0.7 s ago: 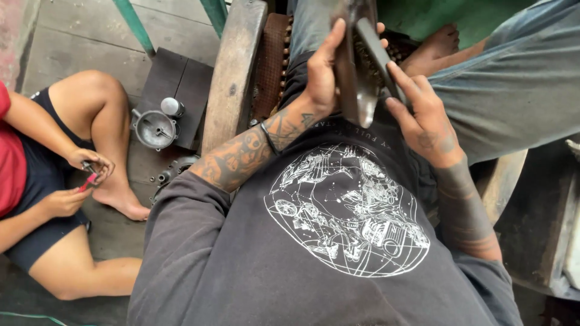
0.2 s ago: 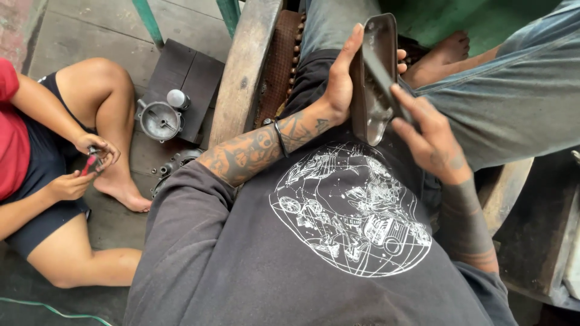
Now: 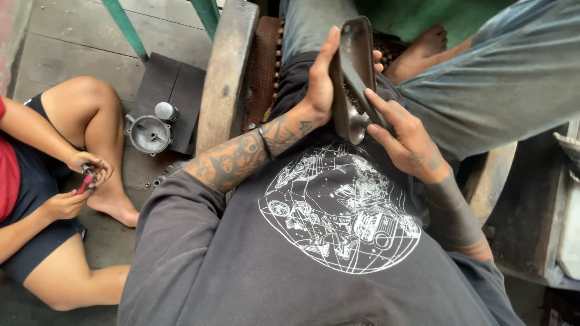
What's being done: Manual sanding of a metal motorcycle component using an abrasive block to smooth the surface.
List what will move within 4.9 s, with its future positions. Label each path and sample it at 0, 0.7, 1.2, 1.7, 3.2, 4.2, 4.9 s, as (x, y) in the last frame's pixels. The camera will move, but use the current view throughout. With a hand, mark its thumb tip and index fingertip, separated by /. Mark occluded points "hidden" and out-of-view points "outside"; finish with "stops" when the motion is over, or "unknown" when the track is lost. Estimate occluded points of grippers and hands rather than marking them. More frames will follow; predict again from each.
brown metal motorcycle cover: (353, 80) (352, 82) (350, 73) (350, 75) (362, 80) (357, 77) (361, 103)
dark-handled wire brush: (362, 94) (374, 81) (376, 82) (368, 97) (370, 100) (384, 110) (374, 109)
left hand: (333, 32)/(377, 53) (326, 27)/(375, 57) (322, 21)/(374, 46) (325, 21)/(370, 50) (339, 29)/(383, 55) (339, 25)/(384, 56) (350, 39)/(388, 78)
right hand: (374, 123)/(371, 87) (377, 116)/(379, 81) (378, 125)/(379, 89) (377, 132)/(374, 97) (381, 131)/(382, 95) (397, 148)/(386, 112) (386, 138)/(382, 98)

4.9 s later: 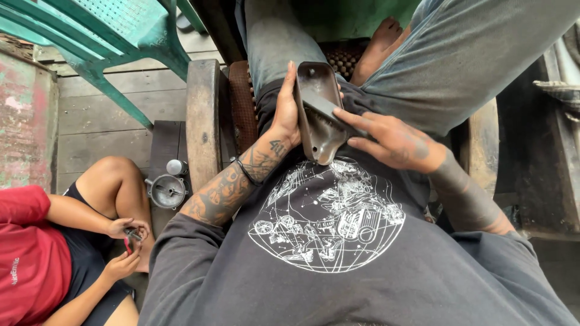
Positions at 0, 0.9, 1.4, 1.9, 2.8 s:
dark-handled wire brush: (333, 114) (341, 99) (341, 101) (339, 102) (331, 120)
left hand: (290, 63)/(337, 84) (305, 63)/(338, 78) (297, 69)/(325, 76) (291, 73)/(319, 77) (289, 78)/(320, 79)

